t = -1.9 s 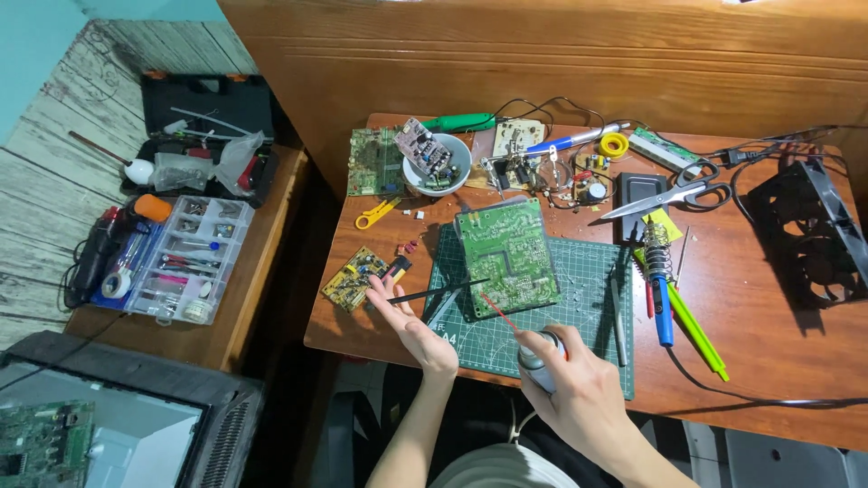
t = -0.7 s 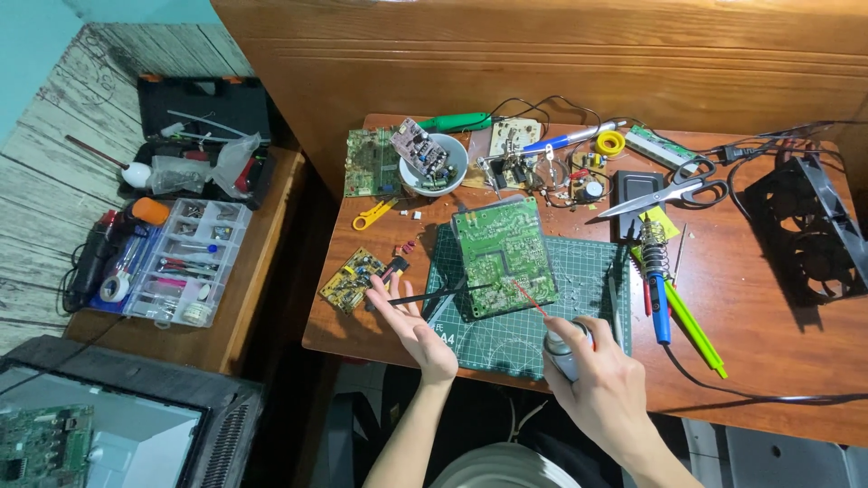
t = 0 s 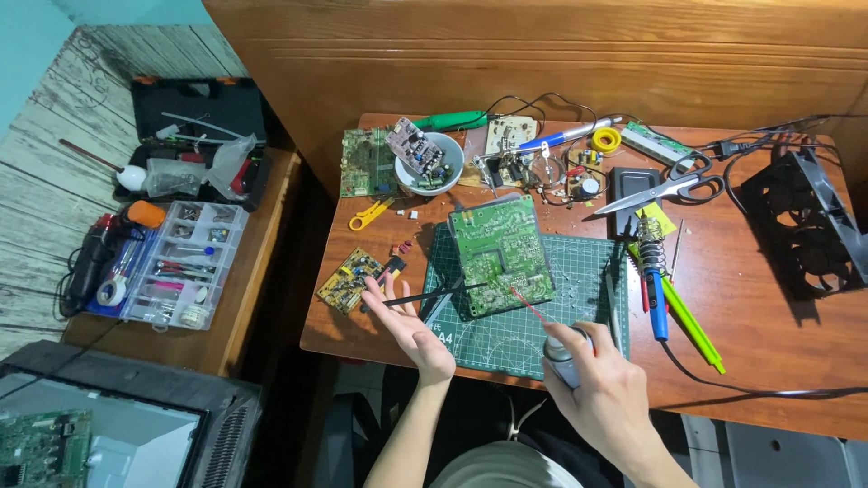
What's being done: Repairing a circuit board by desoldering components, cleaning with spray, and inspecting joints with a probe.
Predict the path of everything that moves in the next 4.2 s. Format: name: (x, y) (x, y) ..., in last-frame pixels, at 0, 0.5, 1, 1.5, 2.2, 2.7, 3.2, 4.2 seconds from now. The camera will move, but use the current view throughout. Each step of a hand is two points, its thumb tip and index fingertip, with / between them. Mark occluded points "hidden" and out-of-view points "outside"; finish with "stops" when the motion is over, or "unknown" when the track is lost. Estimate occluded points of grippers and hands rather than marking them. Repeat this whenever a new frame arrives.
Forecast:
spray can with red straw: (564, 359) (580, 354) (578, 355) (578, 370) (590, 374) (521, 288) (406, 222) (400, 214)
thin black brush: (430, 294) (429, 295) (420, 290) (416, 301) (416, 301) (386, 327) (396, 327) (404, 325)
left hand: (415, 333)/(365, 294) (411, 330)/(365, 294) (393, 322)/(353, 289) (415, 331)/(370, 295) (412, 329)/(368, 294) (372, 323)/(347, 298) (369, 309)/(359, 282) (364, 311)/(367, 280)
right hand: (547, 363)/(551, 325) (559, 357)/(571, 316) (559, 358)/(568, 318) (559, 372)/(568, 335) (569, 376)/(580, 338) (489, 304)/(524, 238) (388, 242)/(400, 194) (383, 230)/(392, 188)

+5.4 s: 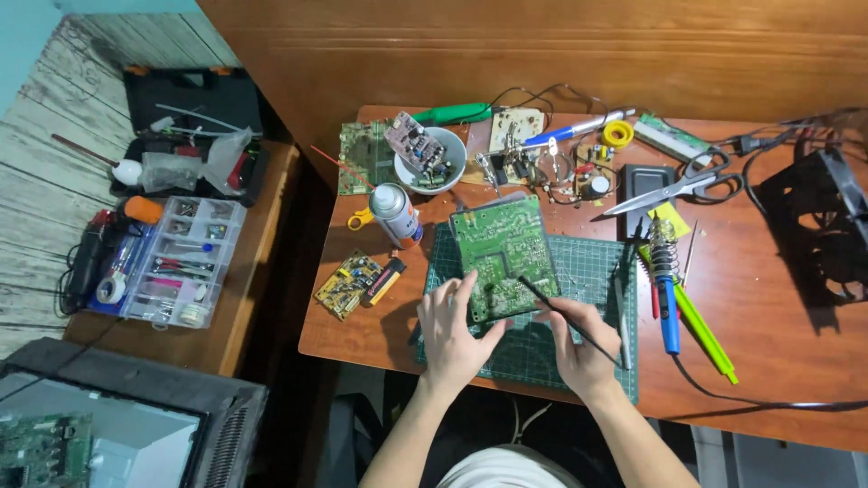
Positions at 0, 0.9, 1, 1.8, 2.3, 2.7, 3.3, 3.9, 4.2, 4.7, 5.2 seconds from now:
thin black brush: (568, 321) (548, 333) (548, 333) (550, 338) (558, 335) stops
right hand: (553, 311)/(549, 301) (539, 325)/(527, 320) (537, 324)/(527, 321) (540, 331)/(529, 327) (547, 326)/(536, 324) (547, 330)/(536, 327) (544, 328)/(535, 328) (547, 322)/(535, 318) stops

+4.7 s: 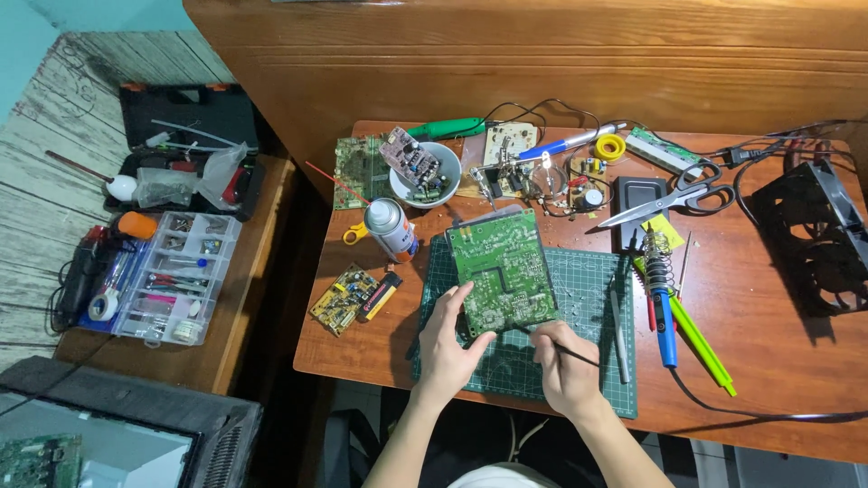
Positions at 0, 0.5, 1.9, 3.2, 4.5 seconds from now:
thin black brush: (556, 346) (553, 346) (549, 349) (552, 358) (563, 362)
right hand: (545, 337)/(531, 338) (543, 342)/(531, 333) (541, 344)/(529, 340) (544, 354)/(533, 353) (553, 357)/(540, 350)

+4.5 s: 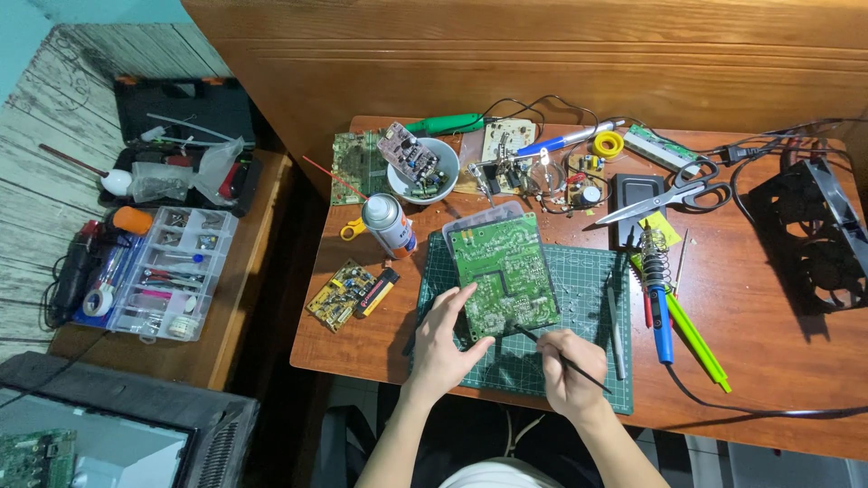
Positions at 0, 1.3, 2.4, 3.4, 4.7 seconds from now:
thin black brush: (560, 358) (554, 359) (560, 358) (544, 381) (552, 374)
right hand: (549, 353)/(537, 347) (542, 349)/(534, 354) (545, 347)/(538, 359) (540, 367)/(526, 370) (542, 364)/(531, 370)

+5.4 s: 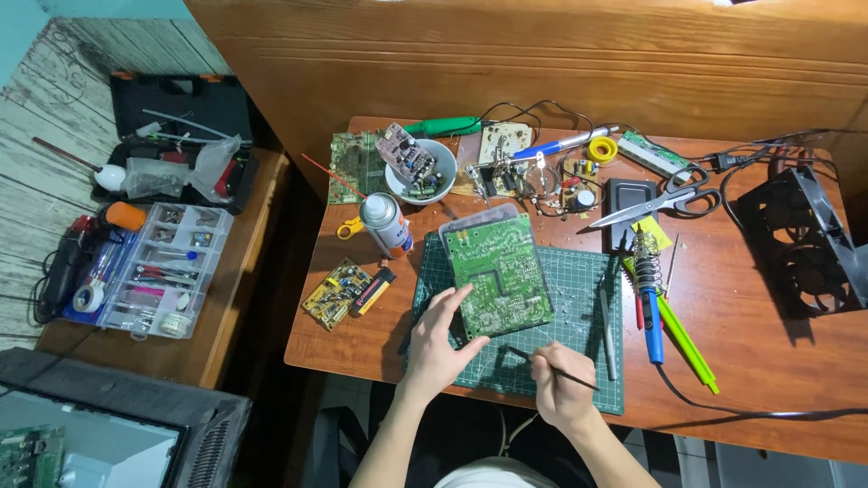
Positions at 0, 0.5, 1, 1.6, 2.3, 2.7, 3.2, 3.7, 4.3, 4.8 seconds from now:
left hand: (486, 338)/(469, 287) (485, 339)/(472, 290) (485, 338)/(470, 289) (485, 338)/(456, 277) (486, 337)/(456, 277) (487, 338)/(451, 275) (482, 346)/(432, 275) (468, 328)/(444, 287) (435, 295)/(426, 271) (473, 321)/(448, 288)
right hand: (540, 359)/(530, 367) (537, 355)/(525, 354) (538, 351)/(526, 351) (543, 349)/(531, 340) (538, 352)/(522, 347) (534, 353)/(522, 350) (543, 355)/(531, 360) (536, 354)/(521, 346) (544, 354)/(531, 352) (540, 352)/(525, 345)

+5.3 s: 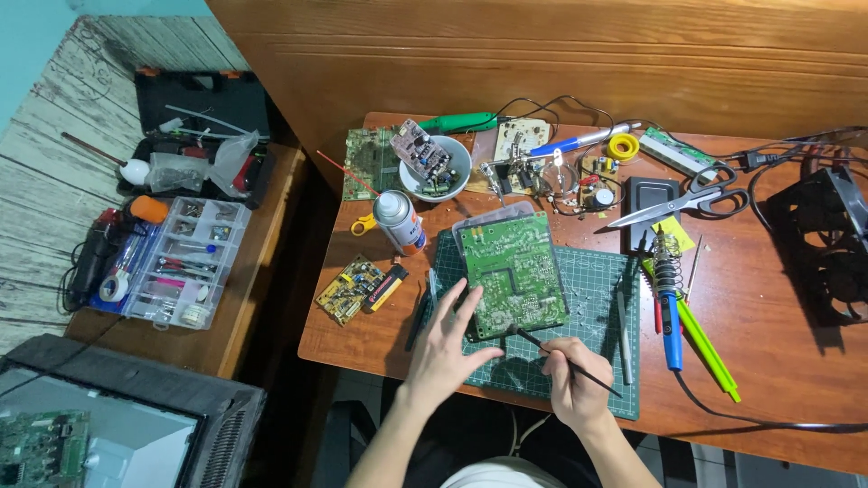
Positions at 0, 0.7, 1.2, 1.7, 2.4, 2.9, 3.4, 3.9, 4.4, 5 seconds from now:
thin black brush: (568, 363) (573, 363) (544, 349) (546, 361) (545, 363) (549, 358) (557, 355) (573, 355) (579, 360) (558, 352)
right hand: (557, 354)/(543, 348) (566, 354)/(550, 347) (535, 341)/(524, 331) (535, 351)/(523, 342) (536, 355)/(525, 347) (539, 349)/(528, 342) (550, 347)/(536, 341) (562, 347)/(548, 341) (570, 355)/(554, 340) (551, 349)/(537, 337)

